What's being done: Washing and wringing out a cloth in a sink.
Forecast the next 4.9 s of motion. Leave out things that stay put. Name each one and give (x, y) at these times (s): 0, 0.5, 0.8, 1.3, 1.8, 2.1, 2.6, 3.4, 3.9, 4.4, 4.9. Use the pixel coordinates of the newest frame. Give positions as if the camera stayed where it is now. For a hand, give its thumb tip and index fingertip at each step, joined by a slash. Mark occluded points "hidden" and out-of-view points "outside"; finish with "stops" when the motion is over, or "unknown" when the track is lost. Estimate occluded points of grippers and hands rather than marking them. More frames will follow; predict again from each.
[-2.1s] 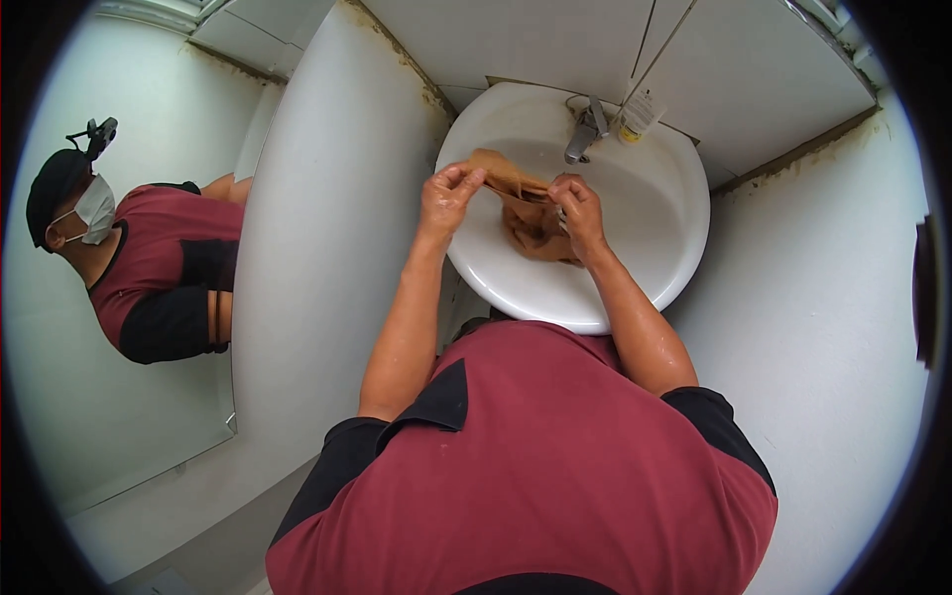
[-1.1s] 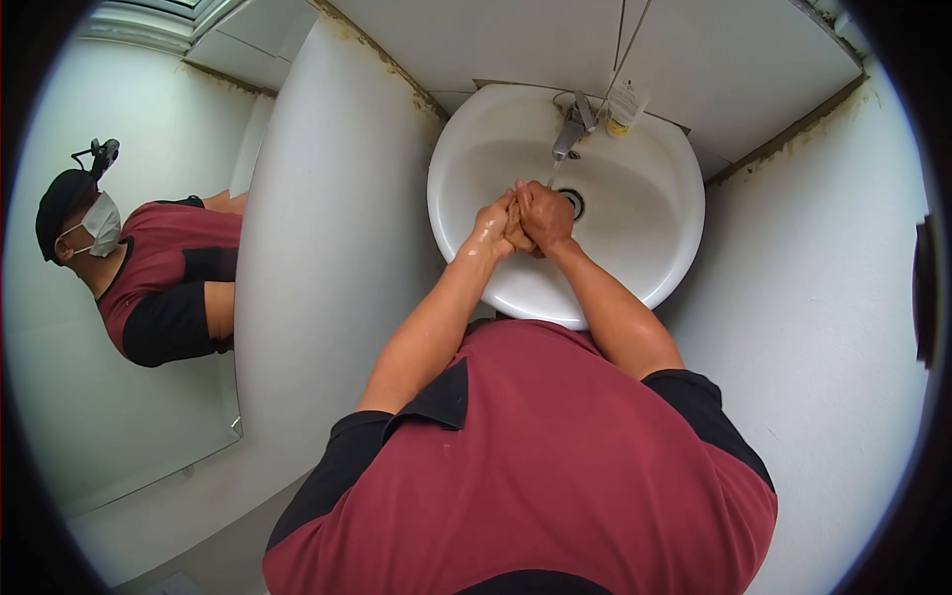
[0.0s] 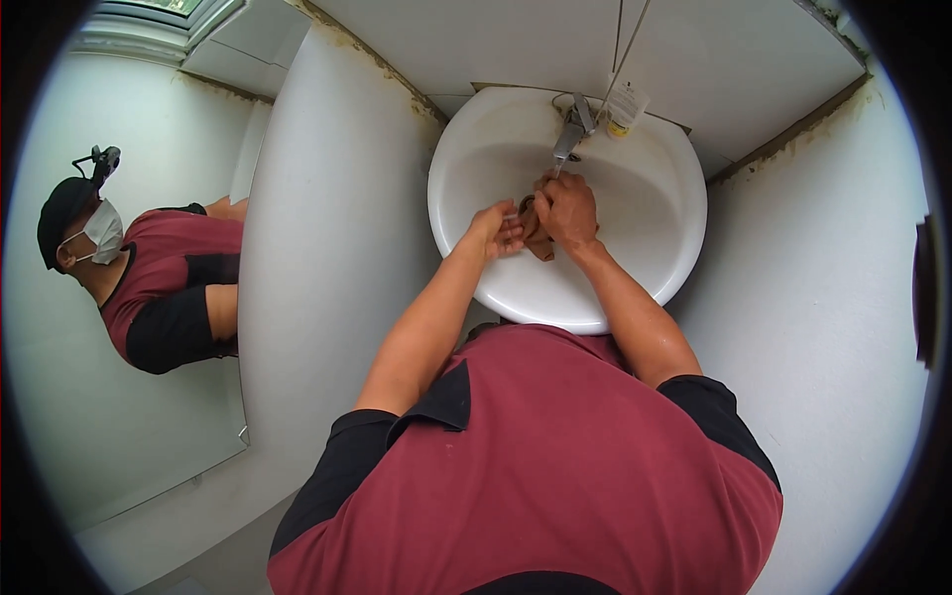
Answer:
brown cloth: (537, 222) (524, 230) (535, 212) (518, 190) (517, 192) (524, 190) (516, 196) (523, 225) (525, 229) (516, 190) (535, 218)
left hand: (515, 194)/(523, 207) (527, 201)/(539, 212) (516, 190)/(528, 197) (492, 165)/(510, 163) (516, 200)/(532, 210) (503, 193)/(521, 197) (491, 185)/(502, 197) (510, 200)/(520, 199) (519, 199)/(527, 205) (454, 155)/(473, 154) (517, 184)/(540, 201)
right hand: (539, 196)/(545, 194) (528, 212)/(533, 205) (503, 232)/(500, 219) (541, 198)/(539, 199) (507, 225)/(517, 230) (507, 205)/(518, 208) (550, 217)/(554, 197) (532, 202)/(528, 189) (540, 200)/(547, 189) (552, 236)/(556, 219) (496, 253)/(498, 248)

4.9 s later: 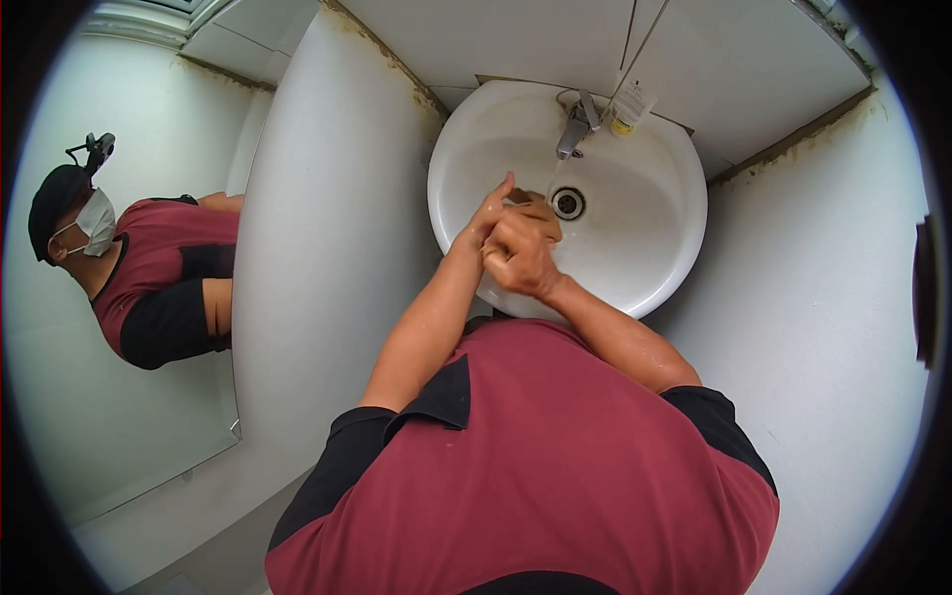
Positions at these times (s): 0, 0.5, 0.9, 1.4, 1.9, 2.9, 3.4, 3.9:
brown cloth: (535, 213) (513, 218) (523, 229) (530, 229) (525, 215) (516, 224) (527, 218) (537, 213)
left hand: (517, 178)/(540, 196) (513, 189)/(527, 203) (520, 195)/(531, 209) (522, 183)/(516, 199) (548, 220)/(546, 240) (542, 231)/(530, 248) (515, 233)/(500, 236) (506, 195)/(509, 198)
right hand: (496, 247)/(499, 243) (510, 208)/(505, 196) (537, 193)/(540, 181) (541, 195)/(534, 198) (544, 170)/(525, 183) (494, 195)/(505, 206) (496, 189)/(505, 199) (564, 196)/(562, 199)

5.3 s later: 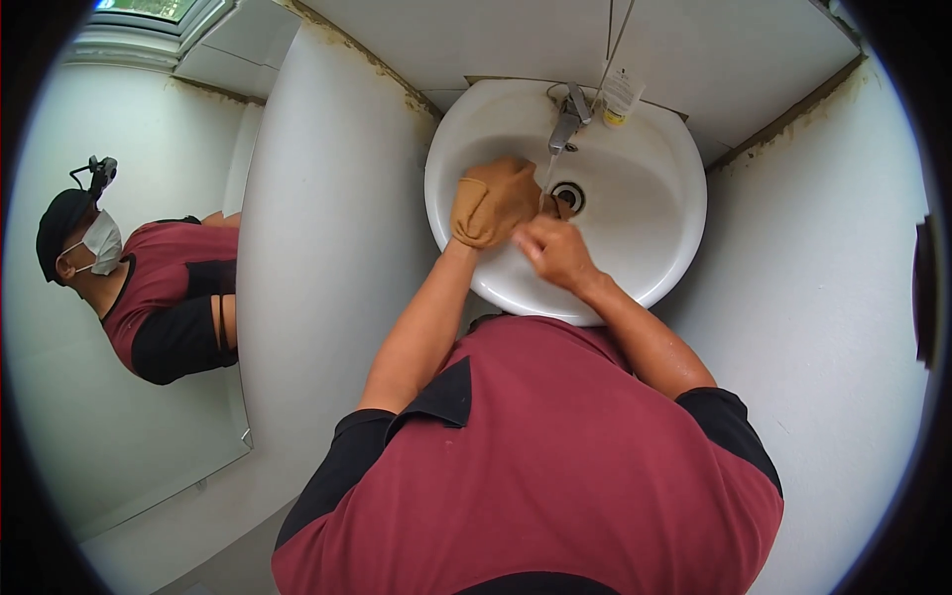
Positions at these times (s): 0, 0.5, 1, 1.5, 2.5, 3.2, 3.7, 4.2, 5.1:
brown cloth: (497, 199) (487, 198) (479, 205) (496, 206) (539, 203) (491, 194) (508, 206) (503, 202) (518, 224)
left hand: (533, 204)/(528, 182) (518, 203)/(512, 193) (504, 206)/(501, 185) (512, 218)/(516, 187) (464, 178)/(463, 173) (497, 189)/(513, 194) (506, 192)/(520, 194) (497, 196)/(514, 208) (514, 187)/(522, 193)
right hand: (516, 248)/(515, 239) (499, 214)/(505, 206) (487, 255)/(488, 254) (546, 172)/(527, 181) (560, 194)/(564, 198) (475, 241)/(490, 246) (535, 183)/(543, 184) (485, 241)/(488, 238) (523, 189)/(536, 194)

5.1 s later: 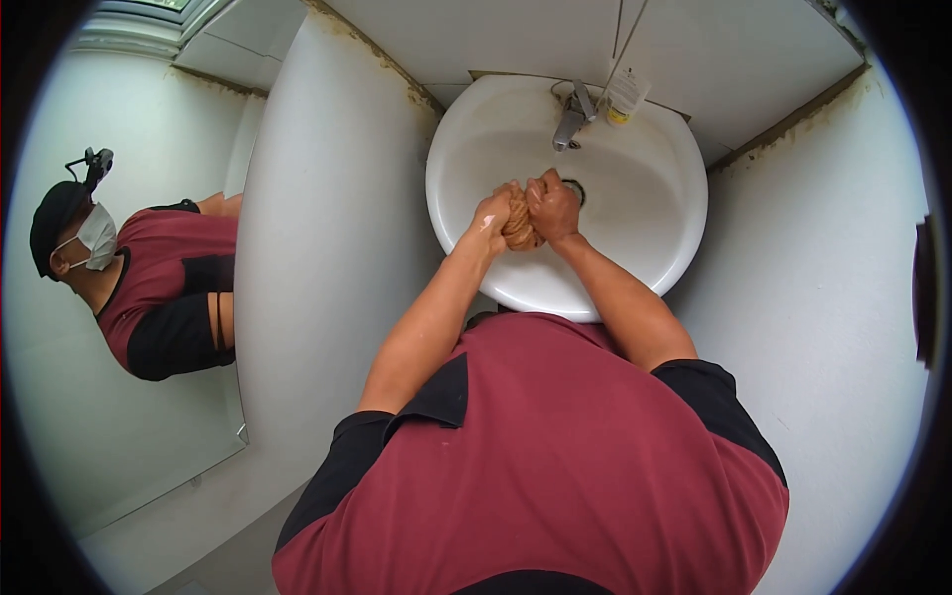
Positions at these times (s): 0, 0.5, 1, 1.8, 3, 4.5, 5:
brown cloth: (519, 220) (526, 193) (521, 212) (534, 216) (548, 219) (520, 182) (532, 201)
left hand: (516, 184)/(524, 190) (512, 166)/(513, 172) (512, 176)/(528, 192) (526, 174)/(515, 177) (557, 248)/(538, 235) (480, 192)/(478, 174) (537, 219)/(538, 191)
right hand: (525, 186)/(538, 191) (544, 173)/(532, 172) (490, 232)/(482, 225) (544, 183)/(533, 190) (539, 182)/(530, 191) (560, 184)/(561, 178) (535, 185)/(529, 205)

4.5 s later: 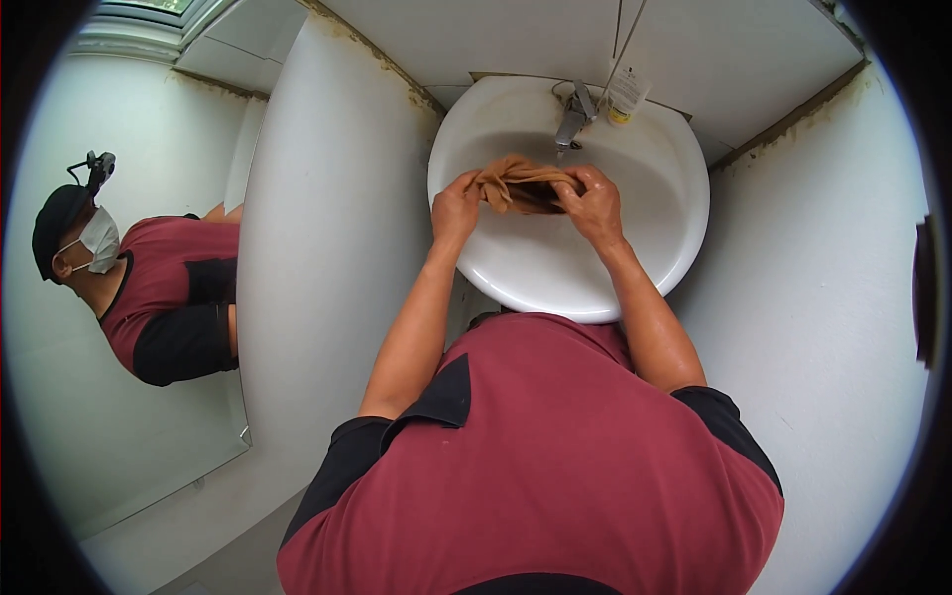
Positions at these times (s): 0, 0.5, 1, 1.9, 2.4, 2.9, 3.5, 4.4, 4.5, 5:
brown cloth: (524, 183) (536, 202) (520, 228) (575, 198) (524, 212) (537, 219) (554, 205) (539, 209) (541, 207) (525, 196)
left hand: (484, 193)/(482, 175) (541, 220)/(542, 192) (505, 206)/(513, 211) (444, 153)/(442, 158) (513, 183)/(516, 198) (527, 183)/(536, 192) (577, 220)/(571, 230) (524, 224)/(527, 215) (518, 216)/(522, 206) (514, 198)/(519, 176)
right hand: (564, 185)/(565, 179) (539, 186)/(533, 205) (570, 202)/(581, 197) (606, 183)/(599, 183) (483, 236)/(485, 230) (551, 174)/(542, 180) (554, 163)/(548, 168) (581, 183)/(574, 186) (596, 189)/(587, 191) (564, 210)/(563, 204)

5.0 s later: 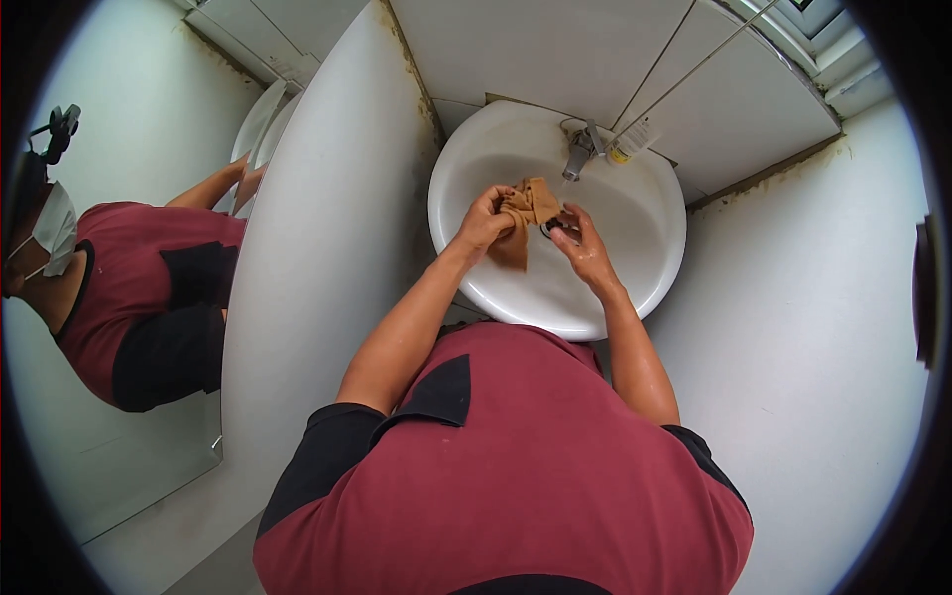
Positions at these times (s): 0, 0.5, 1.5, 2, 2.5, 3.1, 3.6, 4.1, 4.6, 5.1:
brown cloth: (519, 217) (564, 247) (517, 226) (532, 242) (546, 242) (529, 218) (537, 227) (528, 232) (526, 230) (524, 222)
left hand: (509, 218)/(515, 198) (501, 211)/(503, 199) (512, 180)/(526, 189) (533, 207)/(526, 209) (524, 226)/(525, 214) (525, 177)/(530, 171) (519, 204)/(523, 211) (520, 208)/(534, 218) (522, 207)/(533, 213) (498, 201)/(500, 214)
right hand: (557, 233)/(554, 228) (617, 214)/(604, 212) (535, 242)/(535, 224) (544, 212)/(541, 203) (567, 206)/(560, 200) (552, 226)/(555, 216) (551, 218)/(552, 216) (532, 222)/(537, 222) (539, 209)/(546, 212) (561, 212)/(559, 197)

